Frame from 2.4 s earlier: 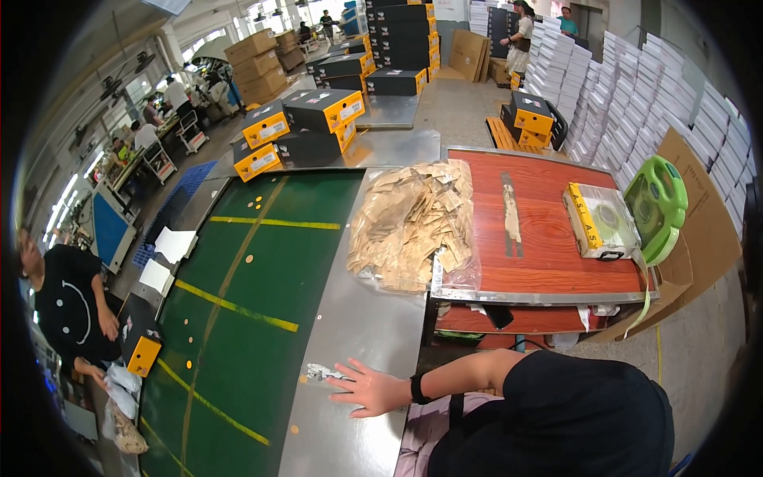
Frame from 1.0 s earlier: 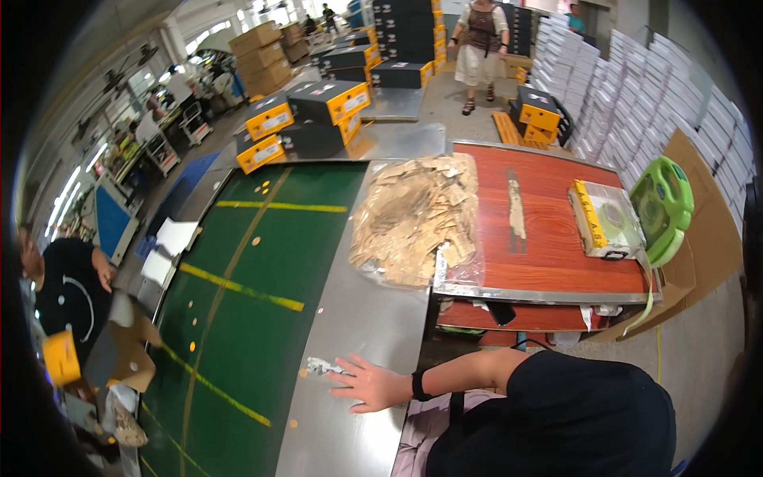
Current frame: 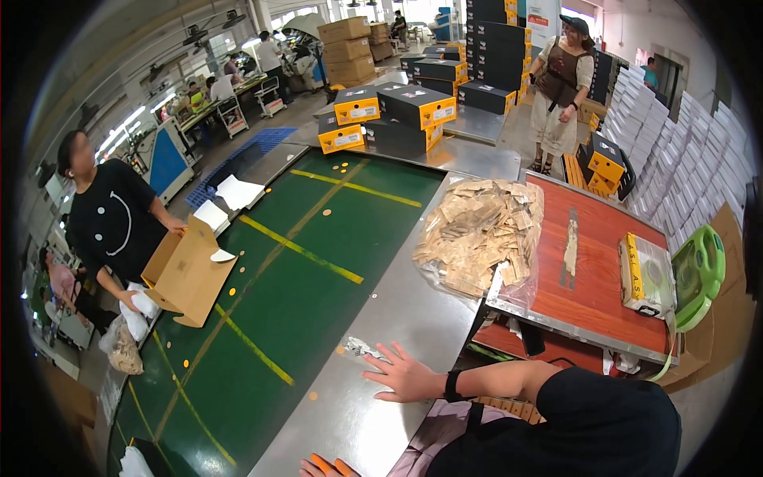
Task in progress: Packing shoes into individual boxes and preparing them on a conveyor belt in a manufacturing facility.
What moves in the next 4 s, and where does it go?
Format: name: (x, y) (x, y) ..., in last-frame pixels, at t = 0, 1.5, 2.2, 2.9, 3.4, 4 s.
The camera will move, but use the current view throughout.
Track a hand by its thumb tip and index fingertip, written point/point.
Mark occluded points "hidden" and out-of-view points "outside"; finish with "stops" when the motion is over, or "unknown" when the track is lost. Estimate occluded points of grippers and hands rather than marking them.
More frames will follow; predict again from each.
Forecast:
left hand: (340, 461)/(316, 456) (337, 460)/(314, 457) (337, 460)/(312, 457) (337, 461)/(314, 458) (340, 461)/(316, 457) (347, 444)/(323, 440)
right hand: (379, 396)/(367, 374) (374, 397)/(363, 374) (375, 397)/(363, 373) (374, 397)/(362, 374) (377, 397)/(365, 373) (398, 373)/(379, 353)

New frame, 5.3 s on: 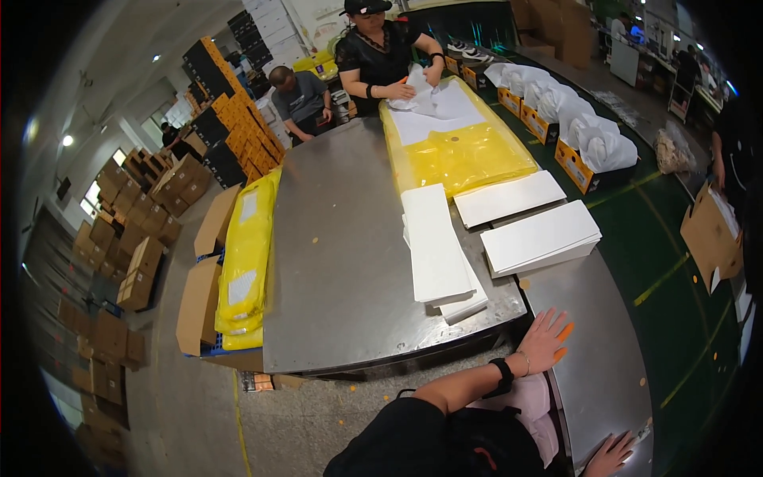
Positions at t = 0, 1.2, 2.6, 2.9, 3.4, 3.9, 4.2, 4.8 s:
left hand: (563, 349)/(570, 323) (558, 344)/(562, 319) (554, 340)/(561, 316) (555, 339)/(560, 316) (555, 339)/(562, 316) (555, 340)/(561, 317) (556, 340)/(561, 317) (594, 312)/(592, 292)

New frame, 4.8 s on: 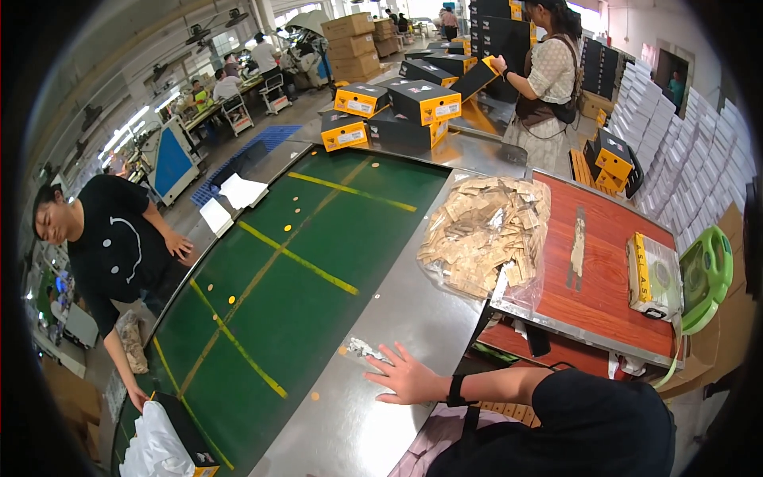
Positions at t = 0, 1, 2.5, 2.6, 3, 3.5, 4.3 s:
black and orange shoe box: hidden (163, 462) (163, 462) (163, 462) (162, 467) (177, 465) (204, 445)
pair of shoes wrapped in white paper: (138, 459) (138, 459) (138, 459) (138, 459) (140, 474) (148, 466) (164, 435)
left hand: outside (210, 475)/(221, 466) (213, 474)/(224, 474) (218, 466)/(225, 470) outside outside (180, 449)/(197, 445)
right hand: (380, 398)/(369, 375) (380, 399)/(369, 376) (396, 387)/(378, 364) (396, 387)/(377, 365) (401, 387)/(380, 365) (407, 394)/(392, 368) (383, 397)/(371, 374)

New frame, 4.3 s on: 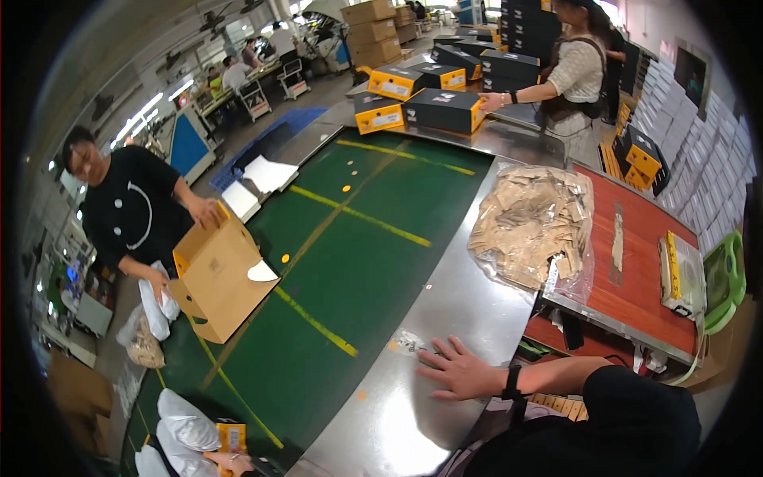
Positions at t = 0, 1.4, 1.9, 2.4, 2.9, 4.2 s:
black and orange shoe box: (229, 444) (367, 392) (379, 385) (379, 385) (372, 445) (378, 410)
pair of shoes wrapped in white paper: (186, 436) (372, 454) (388, 447) (468, 319) (479, 320) hidden
left hand: (202, 447)/(219, 442) outside (356, 458)/(332, 442) (470, 381)/(460, 366) (314, 470)/(309, 464) (316, 454)/(327, 459)
right hand: (433, 392)/(422, 368) (412, 445)/(392, 411) (417, 442)/(397, 411) (478, 298)/(468, 280) (465, 452)/(427, 416) (459, 268)/(425, 266)

